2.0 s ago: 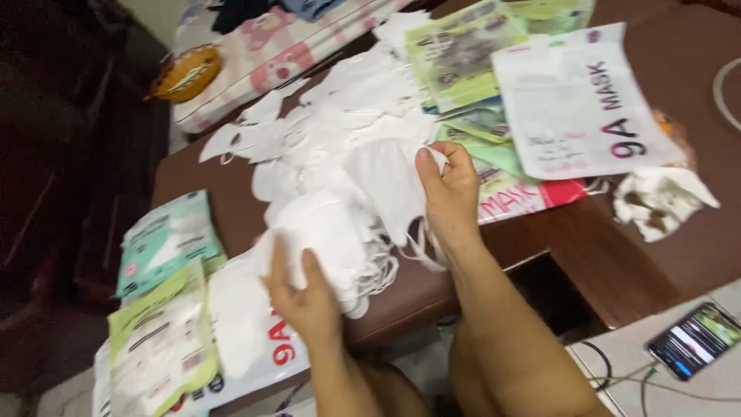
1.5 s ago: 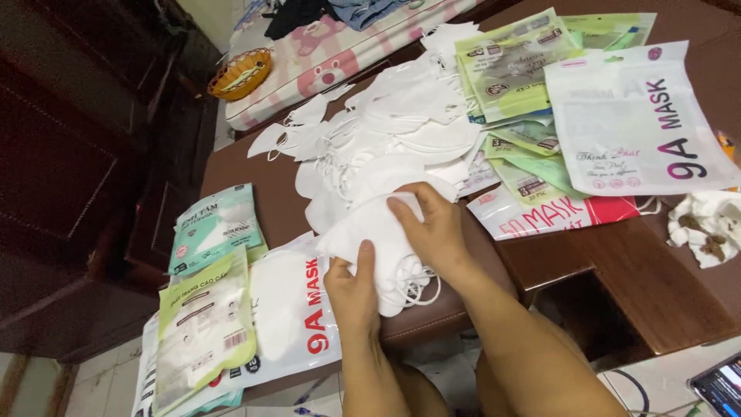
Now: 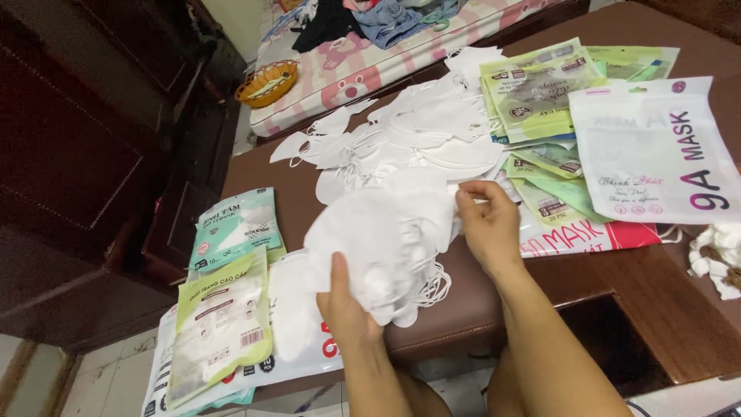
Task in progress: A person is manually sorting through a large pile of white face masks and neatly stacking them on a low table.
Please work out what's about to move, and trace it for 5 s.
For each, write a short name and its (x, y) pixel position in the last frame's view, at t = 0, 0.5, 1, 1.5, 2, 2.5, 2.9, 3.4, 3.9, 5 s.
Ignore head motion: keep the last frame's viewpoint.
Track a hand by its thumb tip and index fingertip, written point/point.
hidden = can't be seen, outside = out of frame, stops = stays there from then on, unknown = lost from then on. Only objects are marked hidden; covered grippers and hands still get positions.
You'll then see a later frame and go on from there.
stack of white face masks: (359, 249) (377, 251) (387, 253) (383, 249) (385, 235) (366, 242) (363, 243) (367, 248) (312, 256) (332, 240)
white face mask: (419, 199) (416, 205) (446, 194) (399, 218) hidden hidden hidden hidden hidden hidden
white face mask: hidden hidden hidden hidden (423, 181) (414, 188) (420, 174) (377, 229) hidden hidden
left hand: (335, 262)/(346, 250) (365, 253)/(367, 248) (374, 255)/(374, 258) (358, 241)/(363, 236) (377, 242)/(338, 236) (353, 249)/(343, 234) (350, 251)/(351, 245) (375, 246)/(353, 227) (320, 273)/(305, 261) (336, 259)/(324, 251)
right hand: (460, 199)/(461, 191) (449, 207)/(453, 208) (492, 191)/(489, 187) (444, 199)/(440, 193) (424, 201)/(449, 171) (431, 195)/(436, 186) (465, 183)/(460, 169) (413, 220)/(418, 222) (443, 222)/(446, 209) (404, 249)/(420, 217)

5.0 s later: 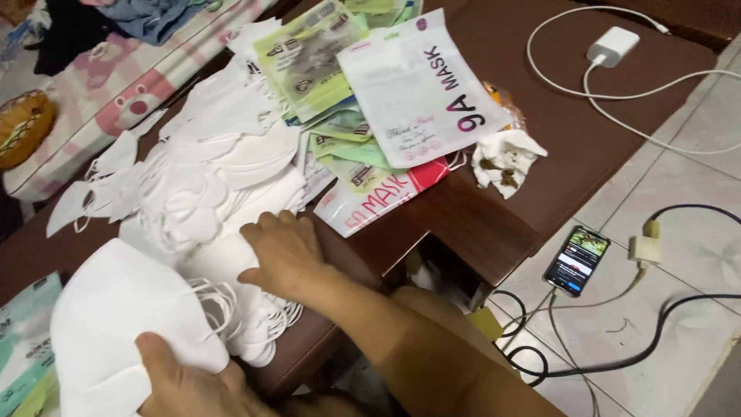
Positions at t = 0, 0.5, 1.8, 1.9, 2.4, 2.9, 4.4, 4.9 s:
stack of white face masks: (130, 324) (134, 323) (143, 322) (142, 323) (179, 321) (169, 309) (114, 354) (125, 349)
white face mask: (229, 264) (229, 264) (231, 233) (226, 222) (191, 283) hidden hidden hidden
left hand: (140, 347)/(129, 338) (143, 349)/(134, 344) (149, 345)/(135, 337) (150, 347)/(146, 340) (198, 314)/(173, 294) (171, 325)/(147, 315) (104, 398)/(107, 379) (112, 392)/(126, 370)
right hand: (246, 278)/(251, 235) (240, 266)/(239, 247) (256, 207)/(256, 197) (264, 200)/(265, 186) (214, 250)/(219, 236) (248, 269)/(248, 209) (260, 241)/(256, 219) (266, 275)/(264, 256)

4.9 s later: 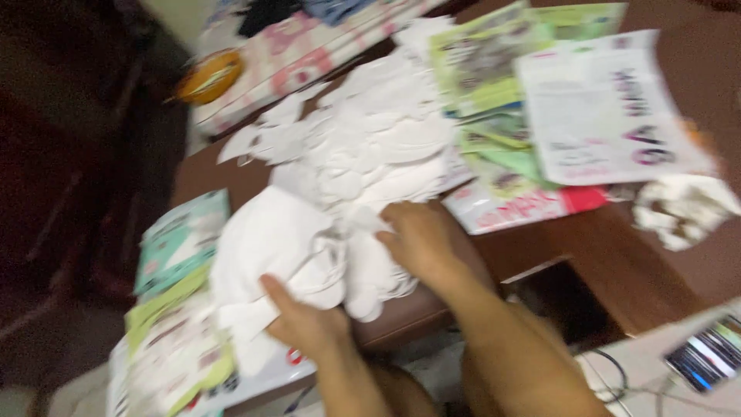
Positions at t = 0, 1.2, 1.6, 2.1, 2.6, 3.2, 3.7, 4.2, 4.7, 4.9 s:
stack of white face masks: (276, 255) (282, 239) (273, 252) (275, 253) (309, 246) (364, 254) (314, 250) (318, 246) (312, 232) (312, 234)
white face mask: hidden (364, 224) (364, 224) (364, 224) (372, 215) (367, 242) hidden hidden hidden hidden
left hand: (263, 282)/(270, 272) (283, 262)/(273, 245) (272, 273)/(257, 267) (275, 272)/(265, 263) (310, 259)/(231, 280) (346, 271)/(358, 260) (296, 267)/(294, 252) (302, 259)/(297, 244) (299, 252)/(278, 234) (299, 252)/(273, 233)
right hand: (384, 237)/(387, 221) (356, 250)/(368, 216) (380, 240)/(387, 189) (384, 237)/(393, 189) (397, 195)/(393, 181) (399, 194)/(394, 192) (405, 193)/(412, 178) (391, 228)/(400, 186) (401, 179)/(404, 167) (407, 173)/(406, 159)

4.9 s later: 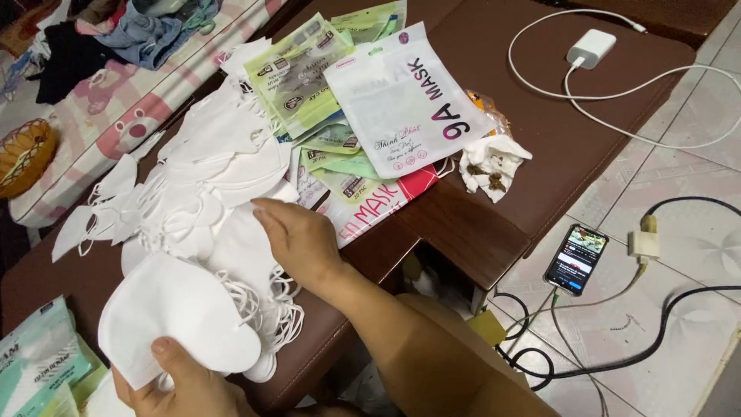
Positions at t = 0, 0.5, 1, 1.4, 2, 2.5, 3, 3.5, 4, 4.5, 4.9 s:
stack of white face masks: (174, 319) (201, 321) (198, 317) (195, 320) (173, 333) (155, 342) (157, 342) (174, 342) (170, 334) (159, 338) (158, 339)
white face mask: (245, 246) (201, 293) (202, 285) (192, 303) hidden hidden hidden hidden hidden hidden hidden
white face mask: hidden hidden hidden hidden (205, 286) (205, 286) (206, 285) (168, 281) (162, 319) hidden hidden
left hand: (161, 348)/(118, 339) (175, 340)/(177, 318) (153, 347)/(153, 332) (142, 369)/(167, 335) unknown
right hand: (264, 216)/(260, 201) (232, 250)/(229, 241) (244, 229)/(237, 224) (228, 248)/(221, 252) (220, 293)/(221, 252) (233, 313)/(218, 268) (227, 320)/(224, 294) (217, 265)/(218, 231) (204, 289)/(206, 251) (229, 308)/(222, 293) (228, 299)/(232, 273)

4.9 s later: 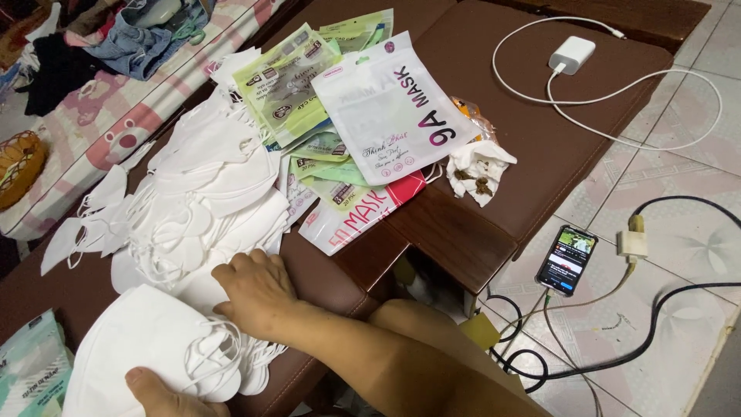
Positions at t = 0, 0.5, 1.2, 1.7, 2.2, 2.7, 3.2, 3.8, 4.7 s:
stack of white face masks: (148, 350) (150, 351) (152, 345) (134, 358) (152, 349) (126, 373) (128, 377) (139, 355) (164, 367)
white face mask: (203, 290) (176, 238) hidden hidden hidden hidden hidden hidden hidden
white face mask: hidden hidden hidden (184, 290) (152, 326) hidden hidden hidden hidden
white face mask: hidden hidden hidden hidden hidden (195, 297) (195, 297) (195, 297) (173, 317)
left hand: (139, 379)/(132, 356) (137, 380)/(141, 356) (138, 378)/(148, 364) (132, 384)/(141, 352) (144, 377)/(81, 388) (117, 400)/outside (122, 406)/outside (126, 391)/(111, 378) (153, 370)/(71, 401)
right hand: (220, 307)/(223, 281) (227, 244)/(223, 217) (204, 289)/(201, 264) (216, 291)/(208, 281) (200, 317)/(186, 298) (223, 312)/(215, 271) (223, 306)/(219, 251) (213, 304)/(195, 263) (196, 284)/(201, 280)

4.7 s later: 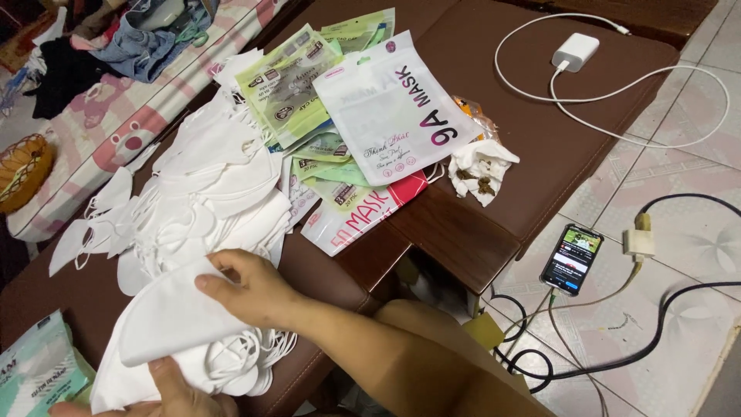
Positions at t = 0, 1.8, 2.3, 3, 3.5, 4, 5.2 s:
stack of white face masks: (171, 361) hidden hidden (157, 369) (210, 323) (197, 325) (184, 329)
white face mask: hidden (193, 301) (213, 276) (211, 261) (202, 294) (195, 307) (175, 299)
right hand: (201, 279)/(206, 276) (221, 329)/(223, 323) (236, 264)/(235, 249) (255, 232)/(261, 217) (239, 264)/(236, 251) (226, 268)/(226, 260) (215, 286)/(213, 274)

